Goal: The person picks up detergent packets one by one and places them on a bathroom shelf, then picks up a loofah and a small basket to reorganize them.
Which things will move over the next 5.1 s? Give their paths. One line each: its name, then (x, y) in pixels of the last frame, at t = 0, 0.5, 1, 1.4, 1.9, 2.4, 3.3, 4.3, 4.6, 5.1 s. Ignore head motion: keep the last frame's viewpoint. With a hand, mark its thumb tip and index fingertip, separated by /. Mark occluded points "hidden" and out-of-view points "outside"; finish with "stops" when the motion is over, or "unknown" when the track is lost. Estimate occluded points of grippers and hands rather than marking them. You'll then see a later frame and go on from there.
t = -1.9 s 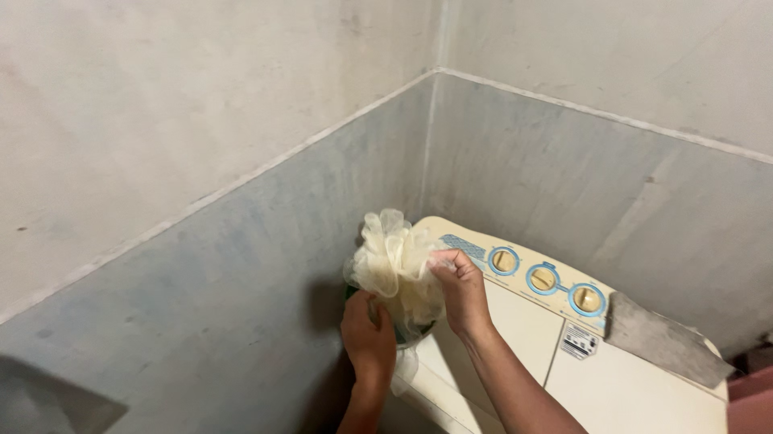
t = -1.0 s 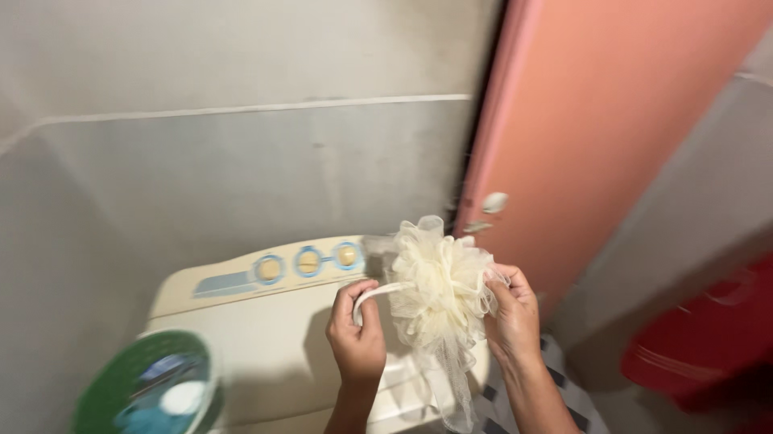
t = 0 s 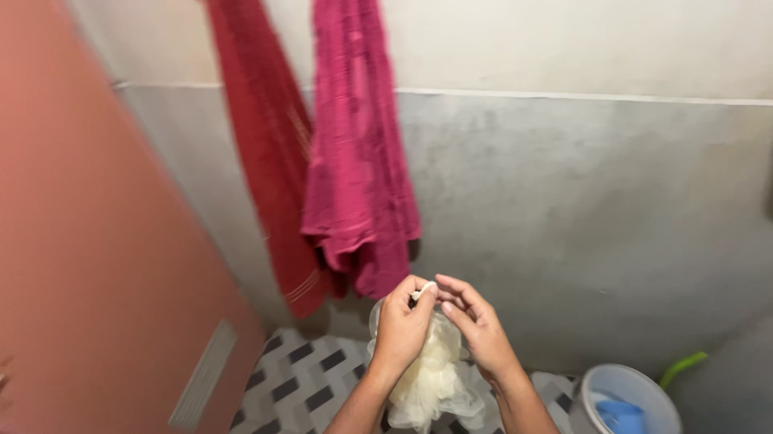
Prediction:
cream mesh loofah: (431, 376) (566, 370) (598, 347) (715, 297) outside outside outside stops
left hand: (433, 285)/(436, 294) (575, 276)/(574, 279) (684, 217)/(685, 214) outside outside outside outside outside outside outside
right hand: (446, 306)/(438, 284) (610, 276)/(604, 271) (714, 257)/(715, 253) outside outside outside outside outside outside outside

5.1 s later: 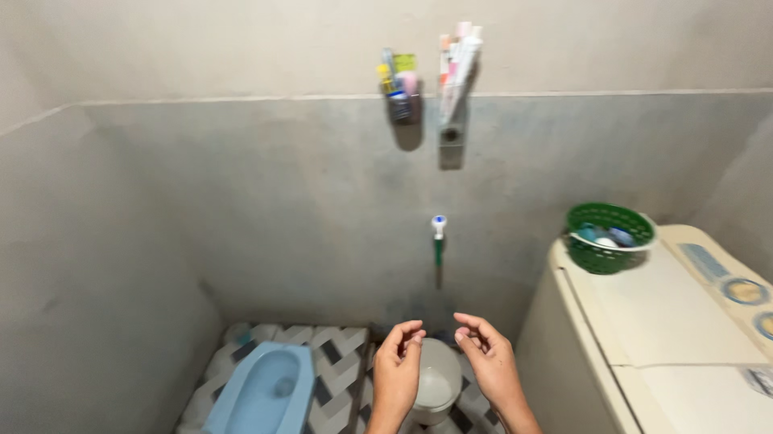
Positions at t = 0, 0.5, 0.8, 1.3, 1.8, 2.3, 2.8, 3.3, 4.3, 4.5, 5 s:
small green plastic basket with toiletries: (608, 237) (608, 237) (608, 237) (608, 237) (571, 216) (471, 204) (318, 244) (115, 367) outside outside hidden
left hand: (417, 337)/(420, 327) (496, 291)/(499, 274) (529, 274)/(533, 258) (558, 253)/(554, 238) (539, 224)/(533, 213) (450, 242)/(429, 226) (310, 292)/(278, 276) (122, 431)/(59, 431) outside outside unknown
right hand: (458, 336)/(456, 317) (528, 310)/(532, 293) (556, 296)/(567, 282) (585, 274)/(611, 256) (564, 255)/(574, 250) (491, 248)/(496, 232) (359, 286)/(356, 271) (208, 383)/(195, 372) outside outside outside

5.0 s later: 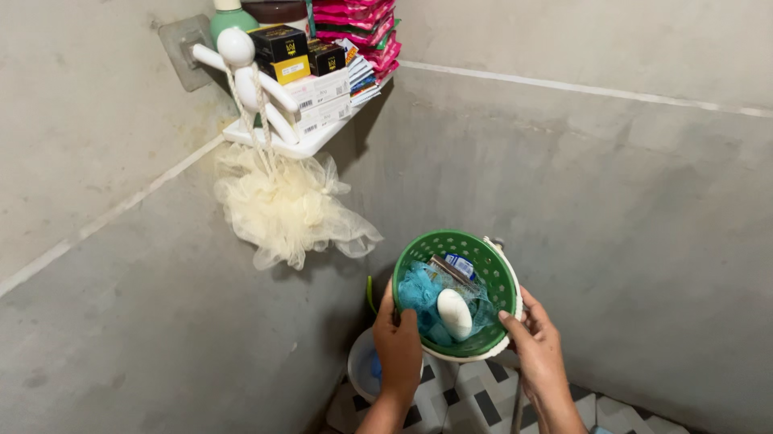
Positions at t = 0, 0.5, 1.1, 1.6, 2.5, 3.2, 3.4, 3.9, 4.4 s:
small green plastic basket with toiletries: (455, 295) (419, 216) (381, 190) (379, 199) (367, 212) (379, 187) stops
left hand: (411, 311)/(403, 273) (390, 241)/(373, 230) (371, 227)/(341, 224) (366, 237)/(338, 234) (342, 246)/(319, 247) (378, 243)/(359, 245) (377, 221)/(358, 222) (369, 199)/(337, 208) (366, 194)/(330, 207)
right hand: (503, 314)/(511, 288) (455, 224)/(452, 210) (408, 194)/(400, 186) (404, 204)/(396, 196) (393, 222)/(388, 216) (429, 181)/(422, 173) (434, 172)/(421, 169) (430, 147)/(409, 148) (423, 146)/(401, 147)

